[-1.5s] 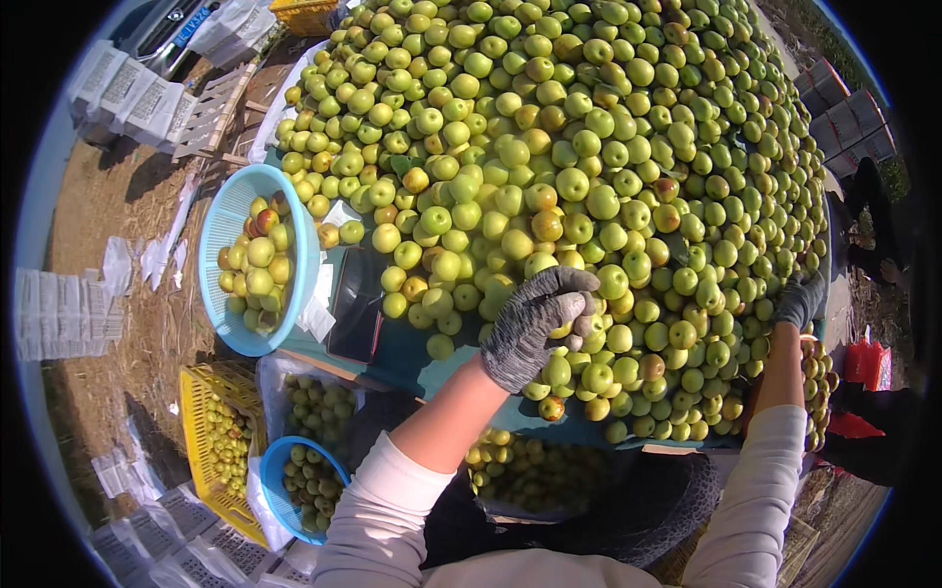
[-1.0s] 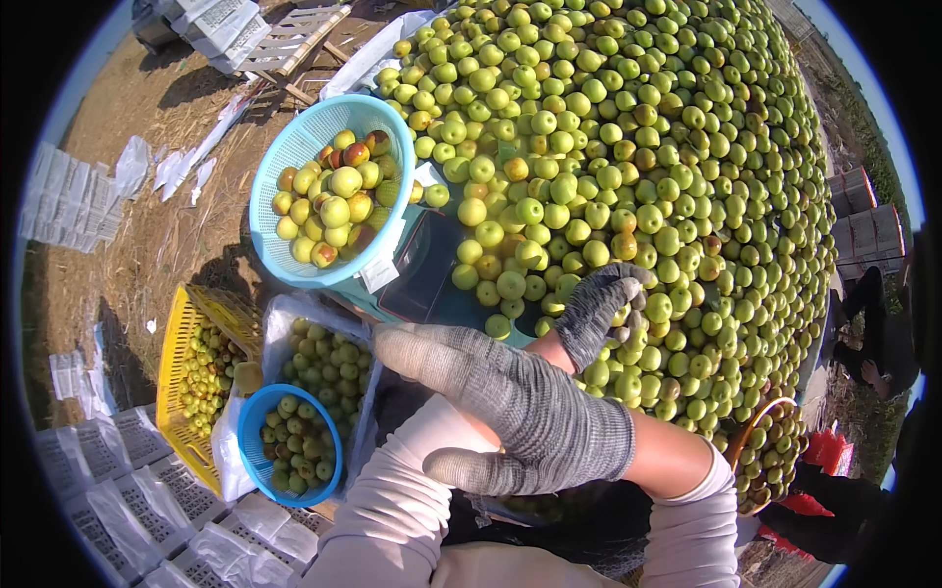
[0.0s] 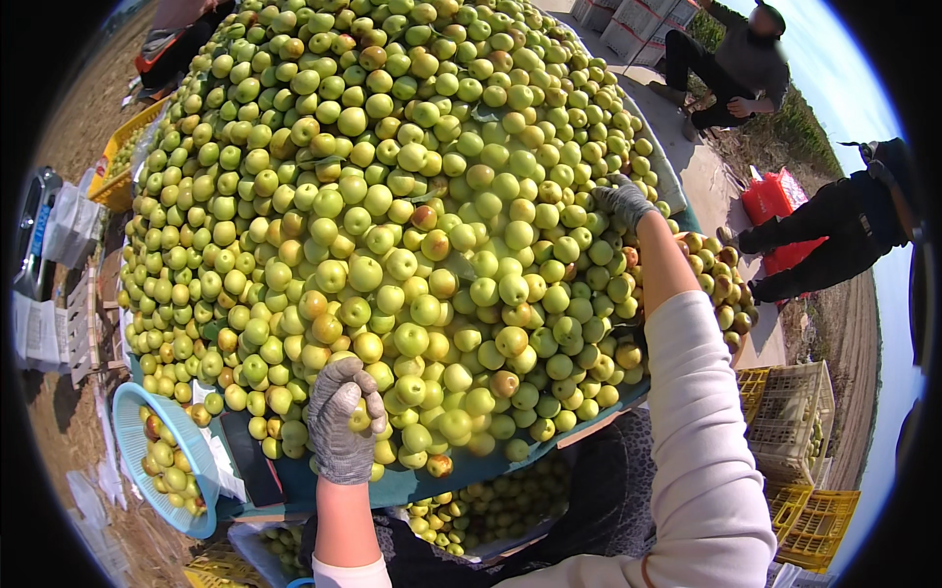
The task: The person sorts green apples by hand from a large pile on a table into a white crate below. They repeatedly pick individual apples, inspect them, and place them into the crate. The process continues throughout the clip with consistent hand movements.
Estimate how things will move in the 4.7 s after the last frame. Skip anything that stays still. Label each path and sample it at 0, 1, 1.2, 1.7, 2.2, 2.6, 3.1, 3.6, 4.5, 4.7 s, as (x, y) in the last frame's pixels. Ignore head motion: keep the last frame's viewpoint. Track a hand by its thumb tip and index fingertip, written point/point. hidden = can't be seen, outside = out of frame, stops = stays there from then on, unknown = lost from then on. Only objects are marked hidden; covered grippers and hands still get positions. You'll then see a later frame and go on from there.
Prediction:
yellow-green apple: hidden hidden (253, 382) (175, 411) hidden hidden hidden hidden hidden hidden
large green apple: hidden hidden hidden hidden hidden hidden hidden (359, 292) (533, 421) (407, 556)
left hand: (351, 389)/(353, 365) (308, 355)/(322, 337) (227, 384)/(230, 350) (168, 440)/(156, 394) (175, 427)/(174, 401) (225, 389)/(226, 369) (236, 384)/(241, 363) (249, 375)/(258, 357) (297, 433)/(316, 407) (337, 430)/(356, 418)
right hand: (591, 188)/(604, 176) (307, 454)/(291, 416) (468, 321)/(452, 305) (490, 357)/(481, 345) (392, 310)/(370, 282) (398, 261)/(392, 230) (377, 302)/(365, 282) (355, 310)/(343, 270) (537, 398)/(516, 389) (437, 578)/(380, 532)

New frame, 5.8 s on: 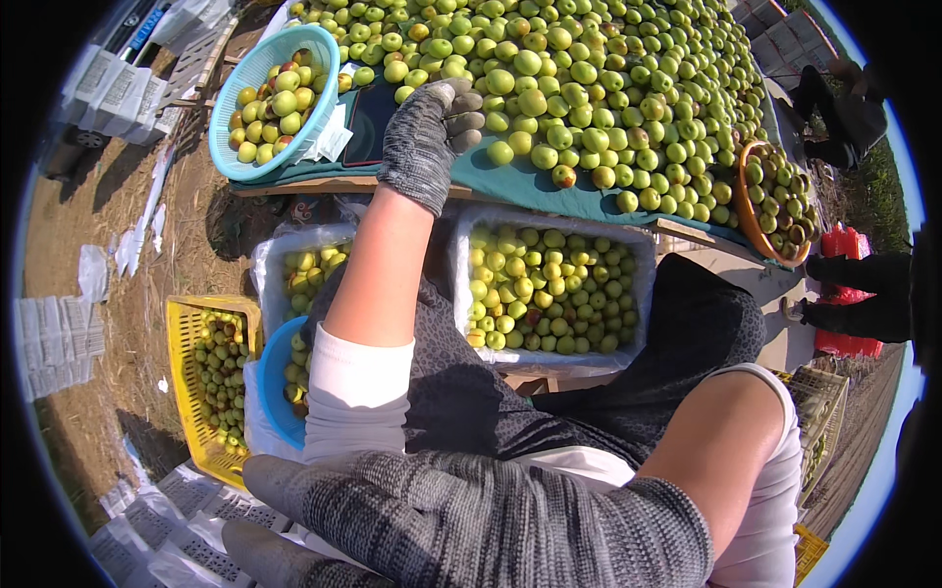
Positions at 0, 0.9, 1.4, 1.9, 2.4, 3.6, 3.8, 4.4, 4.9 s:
left hand: (445, 87)/(462, 86) (554, 119)/(562, 117) (601, 152)/(605, 164) (276, 76)/(288, 75) (218, 145)/(227, 144) (333, 71)/(336, 60) (343, 66)/(344, 55) (364, 67)/(360, 58) (353, 66)/(357, 55)
right hand: (398, 560)/(291, 511) (647, 118)/(642, 95) (577, 183)/(597, 151) (589, 340)/(593, 324) (595, 345)/(604, 337) (564, 298)/(547, 299) (604, 322)/(603, 318) (601, 346)/(606, 338) (604, 349)/(611, 345)

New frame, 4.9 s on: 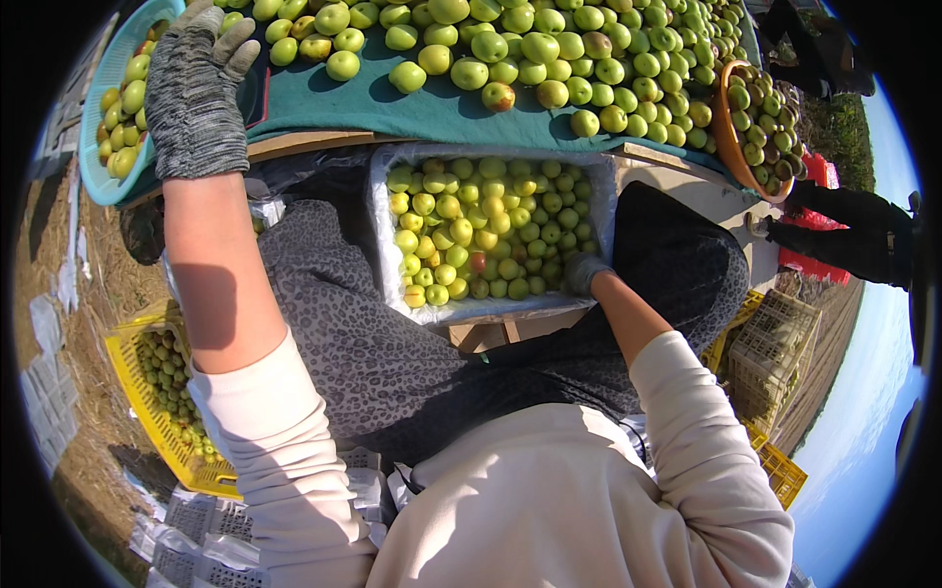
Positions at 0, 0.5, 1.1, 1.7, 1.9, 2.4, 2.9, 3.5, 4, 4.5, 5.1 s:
left hand: (189, 24)/(201, 7) (182, 30)/(200, 9) (195, 26)/(212, 6) (216, 13)/outside (205, 16)/(222, 1) (124, 115)/(134, 104) (148, 95)/(158, 85) (199, 51)/(209, 36) (224, 37)/(242, 18) (460, 12)/(461, 5) outside/(517, 2)
right hand: (562, 280)/(569, 274) (562, 283)/(565, 276) (571, 283)/(578, 273) (575, 257)/(581, 251) (575, 263)/(583, 254) (559, 262)/(567, 248) (549, 258)/(552, 255) (469, 207)/(473, 189) (449, 206)/(434, 185) (545, 23)/(541, 21) outside

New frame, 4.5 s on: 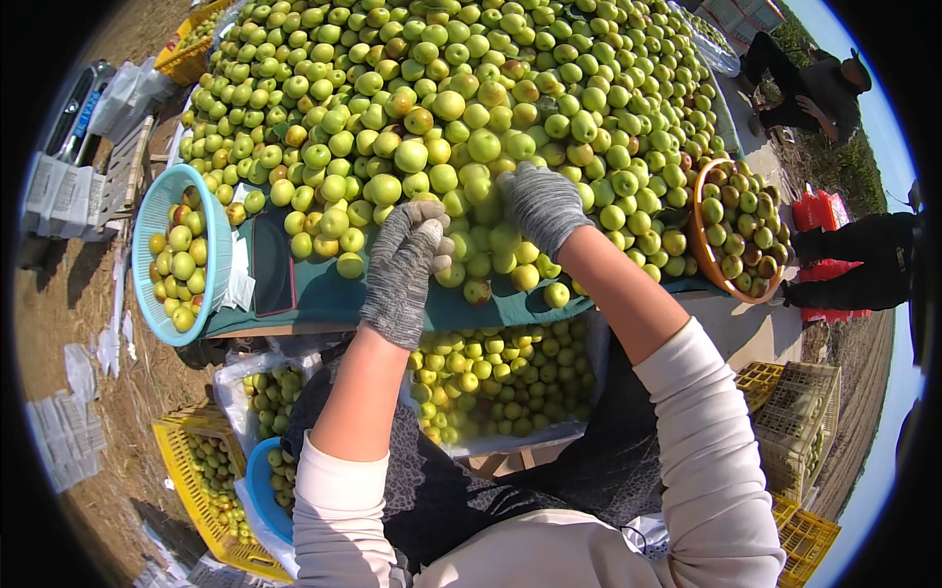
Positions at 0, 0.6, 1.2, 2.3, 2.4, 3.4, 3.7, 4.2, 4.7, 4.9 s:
pale green apple: hidden (468, 216) (435, 201) hidden hidden hidden hidden hidden hidden hidden
red-blushed apple: hidden hidden hidden hidden hidden (404, 115) (391, 118) (330, 121) hidden hidden
left hand: (431, 223)/(433, 210) (466, 180)/(484, 186) (430, 154)/(445, 148) (210, 195)/(227, 166) (222, 187)/(239, 161) (344, 135)/(364, 128) (382, 123)/(364, 105) (342, 127)/(315, 118) (167, 254)/(185, 240) (179, 236)/(194, 225)
right hand: (517, 193)/(515, 189) (488, 174)/(489, 138) (477, 104)/(480, 87) (411, 146)/(402, 135) (409, 148)/(402, 137) (390, 87)/(389, 112) (390, 92)/(375, 111) (360, 84)/(345, 108) (445, 34)/(443, 22) (434, 28)/(434, 13)

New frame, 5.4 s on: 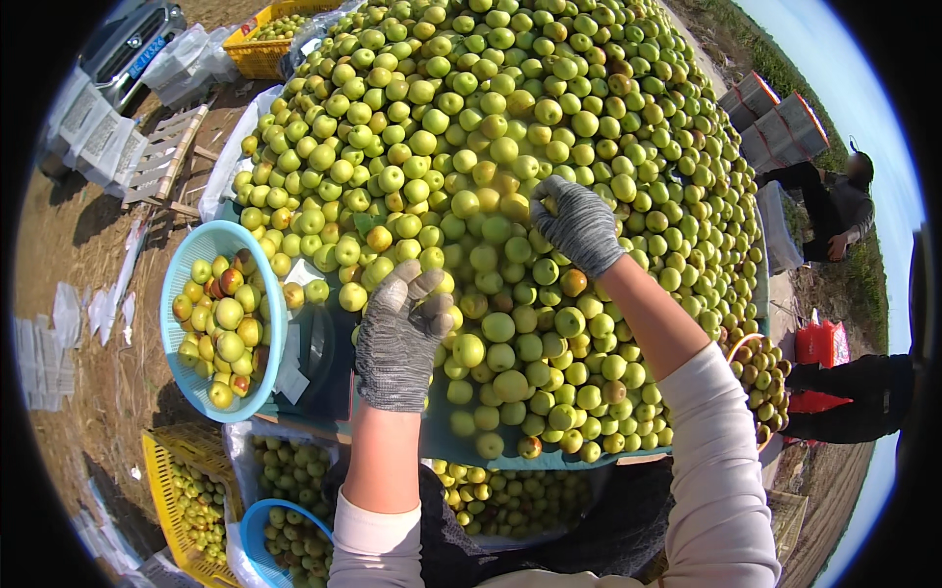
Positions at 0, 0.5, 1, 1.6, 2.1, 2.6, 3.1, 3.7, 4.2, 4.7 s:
yellow apple with orange blush: hidden (423, 326) (268, 305) hidden hidden hidden hidden hidden hidden hidden
large green apple: hidden hidden (542, 189) (458, 341) (464, 417) (187, 499) hidden hidden hidden hidden
left hand: (386, 282)/(410, 268) (411, 289)/(420, 283) (250, 299)/(250, 280) (207, 335)/(196, 313) (473, 437)/(448, 379) (180, 490)/(183, 476) (379, 411)/(394, 396) (477, 320)/(491, 331) (478, 291)/(492, 302) (455, 279)/(464, 256)
right hand: (530, 209)/(536, 199) (510, 111)/(515, 90) (541, 163)/(531, 169) (477, 343)/(446, 304) (509, 419)/(464, 411) (676, 444)/(662, 434) (641, 446)/(634, 430) (545, 162)/(554, 141) (526, 175)/(530, 164) (475, 298)/(461, 250)

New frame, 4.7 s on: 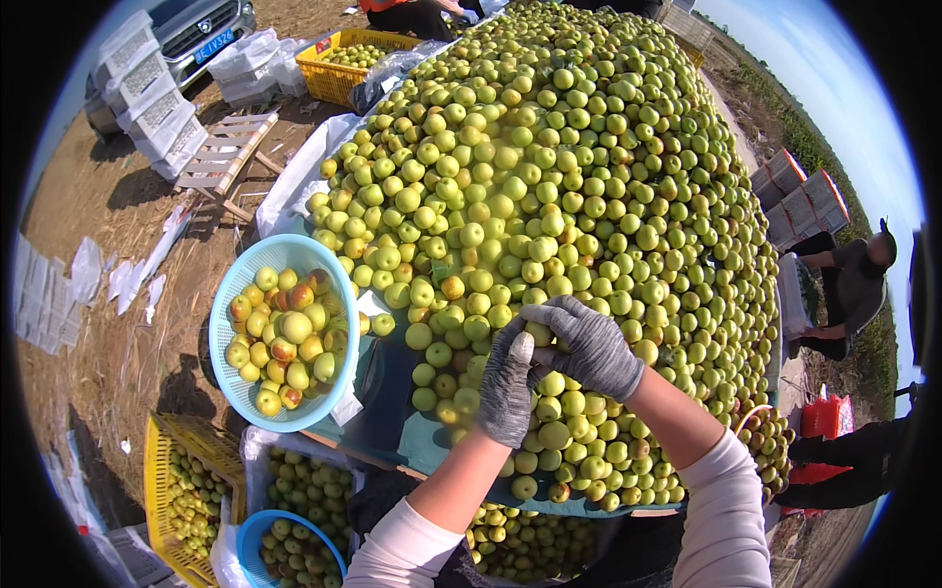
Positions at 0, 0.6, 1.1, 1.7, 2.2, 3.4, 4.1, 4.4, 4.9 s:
red and yellow-green apple: (539, 332) (524, 338) (527, 332) (508, 328) hidden hidden hidden hidden hidden
left hand: (527, 334)/(531, 316) (496, 331)/(529, 319) (507, 330)/(523, 304) (501, 329)/(499, 315) (510, 330)/(518, 323) (368, 314)/(394, 292) (473, 325)/(491, 318) (498, 328)/(505, 321) (473, 350)/(485, 353)
right hand: (539, 353)/(533, 310) (639, 248)/(630, 213) (635, 294)/(623, 264) (577, 278)/(569, 261) (548, 274)/(551, 269) (591, 233)/(592, 226) (640, 227)/(640, 219) (633, 227)/(643, 211) (598, 416)/(598, 392)

